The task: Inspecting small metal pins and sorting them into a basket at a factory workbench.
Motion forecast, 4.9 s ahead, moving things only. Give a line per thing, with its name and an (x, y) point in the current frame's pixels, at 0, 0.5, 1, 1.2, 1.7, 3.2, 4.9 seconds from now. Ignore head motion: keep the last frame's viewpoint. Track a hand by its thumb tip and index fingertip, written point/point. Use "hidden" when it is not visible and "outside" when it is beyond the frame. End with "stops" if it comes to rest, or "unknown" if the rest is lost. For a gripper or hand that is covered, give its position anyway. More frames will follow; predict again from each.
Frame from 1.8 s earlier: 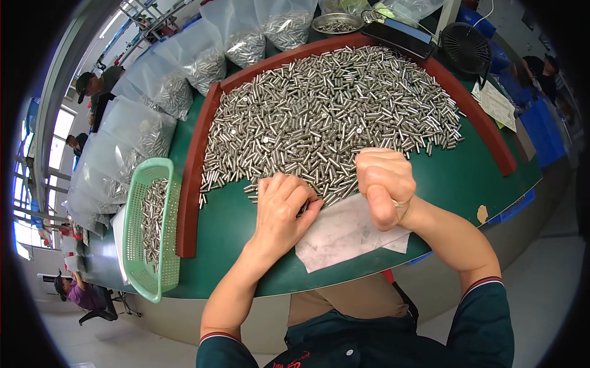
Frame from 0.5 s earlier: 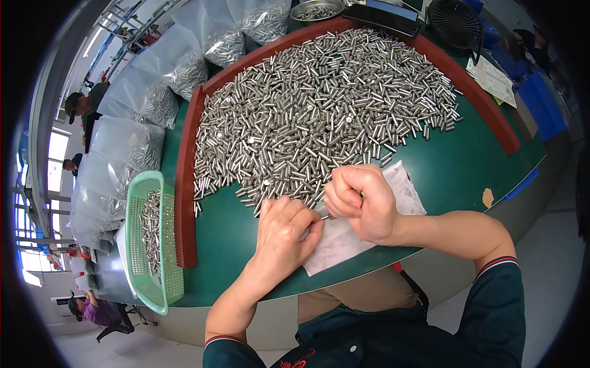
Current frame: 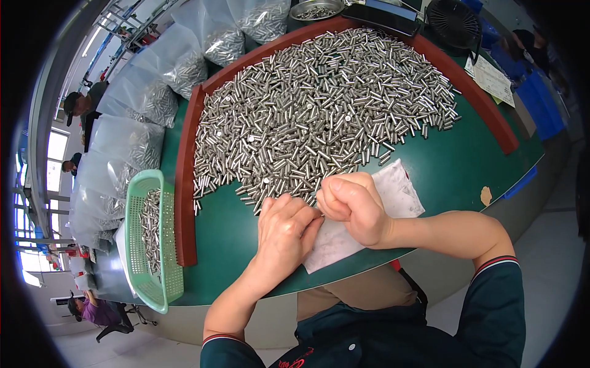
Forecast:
small metal pin: (312, 209) (299, 200) (290, 190) hidden hidden hidden hidden
left hand: (316, 222)/(313, 221) (293, 198)/(297, 196) (281, 187)/(296, 181) (264, 179)/(280, 188) (307, 193)/(303, 181) (314, 226)/(307, 226) (290, 218)/(286, 216)
right hand: (330, 185)/(348, 214) (336, 173)/(353, 202) (337, 176)/(353, 202) (337, 173)/(354, 202) (335, 176)/(351, 205) (343, 170)/(361, 201) unknown

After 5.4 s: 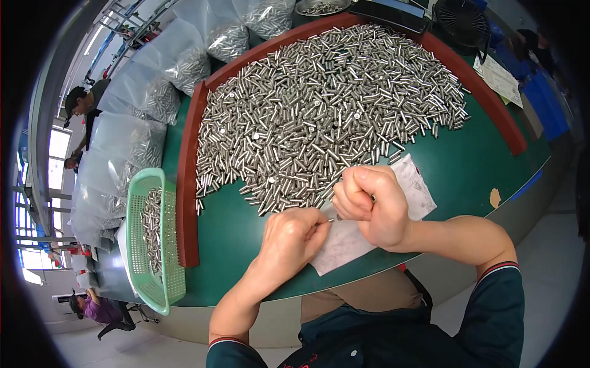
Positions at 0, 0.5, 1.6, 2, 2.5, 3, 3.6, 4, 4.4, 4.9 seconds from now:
small metal pin: (330, 221) (331, 219) (293, 195) (277, 184) hidden hidden hidden hidden hidden hidden
left hand: (319, 227)/(315, 227) (321, 226)/(316, 228) (326, 223)/(321, 224) (271, 185)/(278, 184) (279, 209)/(276, 202) (322, 225)/(315, 222) (323, 225)/(314, 223) (325, 222)/(314, 223) (281, 210)/(280, 213) (284, 207)/(275, 210)
right hand: (354, 172)/(370, 207) (351, 174)/(367, 207) (337, 201)/(346, 223) (342, 183)/(359, 213) (341, 179)/(360, 211) (348, 182)/(365, 214) (349, 179)/(365, 212) (337, 197)/(351, 224) (326, 198)/(334, 221) (327, 195)/(333, 218)

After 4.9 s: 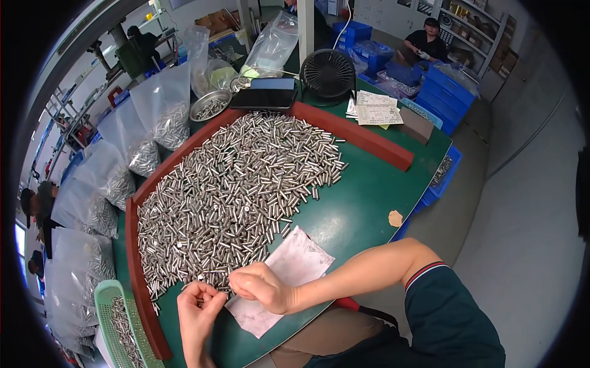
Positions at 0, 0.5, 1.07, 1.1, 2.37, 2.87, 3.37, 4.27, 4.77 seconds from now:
small metal pin: hidden (226, 292) (245, 303) (246, 303) (249, 297) (232, 291) (215, 284) hidden hidden
left hand: (216, 294)/(211, 299) (222, 297)/(215, 296) (245, 309)/(239, 307) (246, 309)/(240, 307) (244, 304)/(239, 305) (246, 300)/(240, 304) (209, 284)/(216, 277) (209, 277)/(212, 286) (225, 286)/(219, 284)

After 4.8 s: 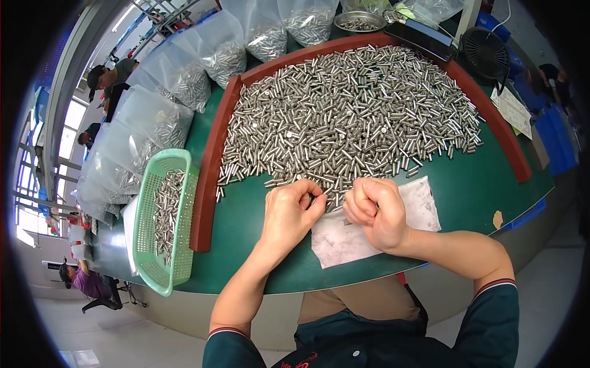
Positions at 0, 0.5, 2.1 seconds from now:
left hand: (319, 200)/(314, 195) (332, 223)/(328, 220) (332, 223)/(331, 220)
right hand: (362, 184)/(374, 212) (378, 171)/(388, 205) unknown

